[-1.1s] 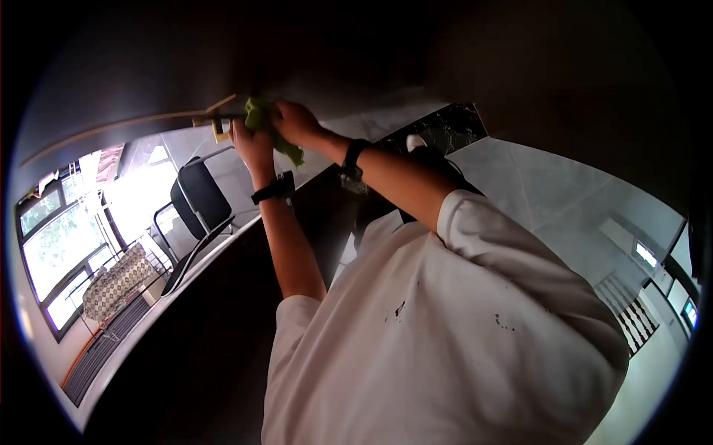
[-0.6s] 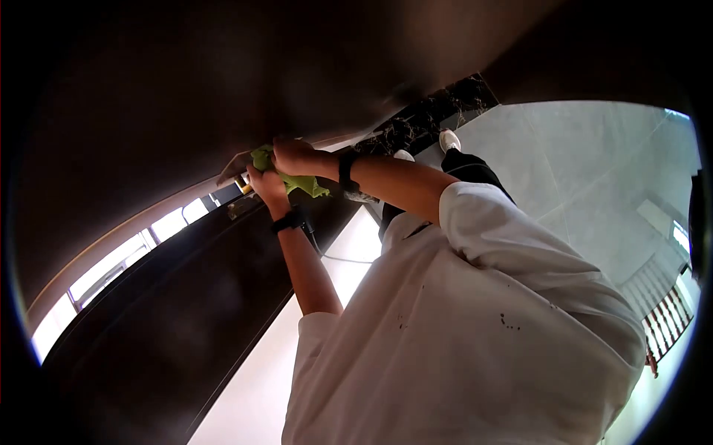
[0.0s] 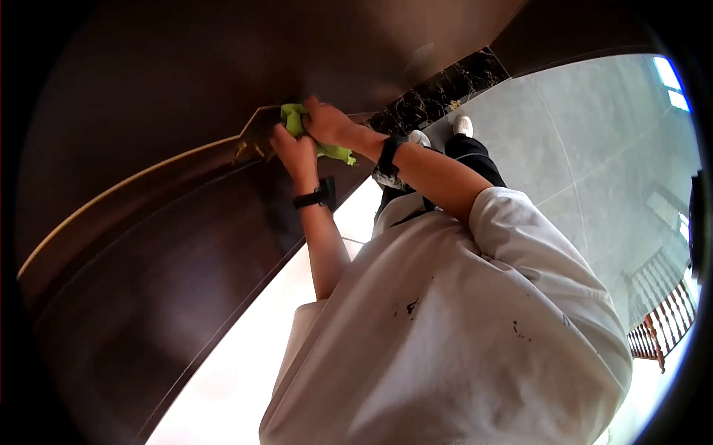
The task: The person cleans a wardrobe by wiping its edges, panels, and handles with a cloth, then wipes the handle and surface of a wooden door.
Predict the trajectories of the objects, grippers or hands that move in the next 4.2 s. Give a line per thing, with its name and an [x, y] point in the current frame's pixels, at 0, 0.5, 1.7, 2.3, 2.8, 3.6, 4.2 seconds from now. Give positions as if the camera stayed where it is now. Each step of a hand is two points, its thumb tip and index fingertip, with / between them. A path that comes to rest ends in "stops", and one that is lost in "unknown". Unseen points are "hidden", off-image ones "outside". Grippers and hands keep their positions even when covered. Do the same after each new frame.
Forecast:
green cleaning cloth: [310, 130] [329, 138] [453, 60] [443, 82] [545, 227] [559, 324] [509, 282]
dark brown wooden door: [223, 72] [458, 34] [458, 34] [458, 34] [458, 34] hidden hidden
left hand: [301, 137]/[289, 125] [314, 145]/[303, 132] [432, 82]/[432, 73] [427, 107]/[424, 95] [551, 236]/[551, 229] [595, 294]/[574, 314] [508, 271]/[515, 268]
right hand: [304, 119]/[307, 104] [335, 125]/[331, 115] [450, 57]/[461, 55] [447, 73]/[453, 71] [551, 218]/[559, 204] [550, 355]/[558, 341] [500, 295]/[509, 296]

